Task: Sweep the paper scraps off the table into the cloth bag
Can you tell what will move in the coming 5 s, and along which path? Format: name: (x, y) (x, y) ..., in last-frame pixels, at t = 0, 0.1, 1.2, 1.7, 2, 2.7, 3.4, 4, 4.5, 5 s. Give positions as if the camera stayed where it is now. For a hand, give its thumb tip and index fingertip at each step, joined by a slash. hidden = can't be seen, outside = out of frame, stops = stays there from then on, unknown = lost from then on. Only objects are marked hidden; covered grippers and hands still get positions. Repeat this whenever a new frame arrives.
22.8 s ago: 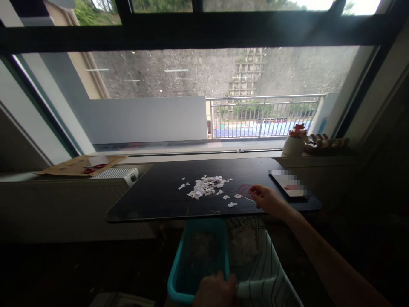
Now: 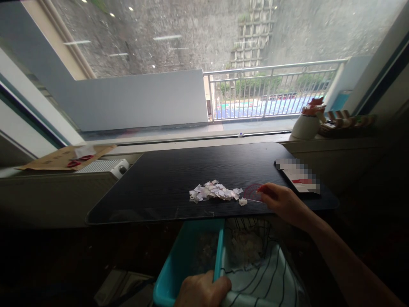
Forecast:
pink transparent protractor: (252, 194) (252, 195) (251, 199) (257, 197) (246, 198) (242, 203) (233, 210) (230, 211) (257, 207) (259, 200)
teal plastic bin: hidden hidden (196, 259) (195, 259) (195, 259) (211, 255) (210, 256) (206, 256) (195, 258) (194, 257)
striped cloth bag: hidden hidden (260, 269) (260, 271) (261, 270) (277, 271) (276, 273) (272, 273) (262, 269) (261, 268)
right hand: (261, 196)/(257, 197) (262, 196)/(259, 197) (259, 200)/(256, 200) (265, 199)/(260, 199) (254, 202)/(251, 202) (248, 207)/(245, 207) (245, 210)/(242, 212) (242, 209)/(240, 212) (266, 208)/(263, 208) (268, 201)/(265, 201)

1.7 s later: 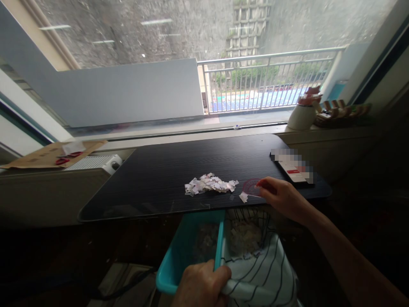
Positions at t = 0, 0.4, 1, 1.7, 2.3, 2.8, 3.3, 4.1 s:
pink transparent protractor: (252, 188) (242, 190) (238, 194) (229, 202) (226, 203) (252, 198) (254, 191) (257, 196)
teal plastic bin: (192, 250) (193, 250) (208, 245) (207, 246) (204, 246) (193, 249) stops
striped cloth bag: (256, 258) (256, 257) (272, 257) (271, 258) (267, 258) (258, 255) stops
left hand: (211, 296)/(223, 285) (213, 295)/(225, 286) (234, 297)/(236, 282) (235, 297)/(237, 283) (230, 294)/(233, 280) (214, 293)/(225, 280) (213, 293)/(225, 281) (212, 291)/(226, 278)
right hand: (260, 190)/(256, 191) (249, 193)/(247, 193) (244, 198)/(241, 199) (241, 201)/(238, 203) (238, 201)/(236, 203) (261, 198)/(258, 198) (263, 192)/(260, 192) (265, 197)/(263, 197)

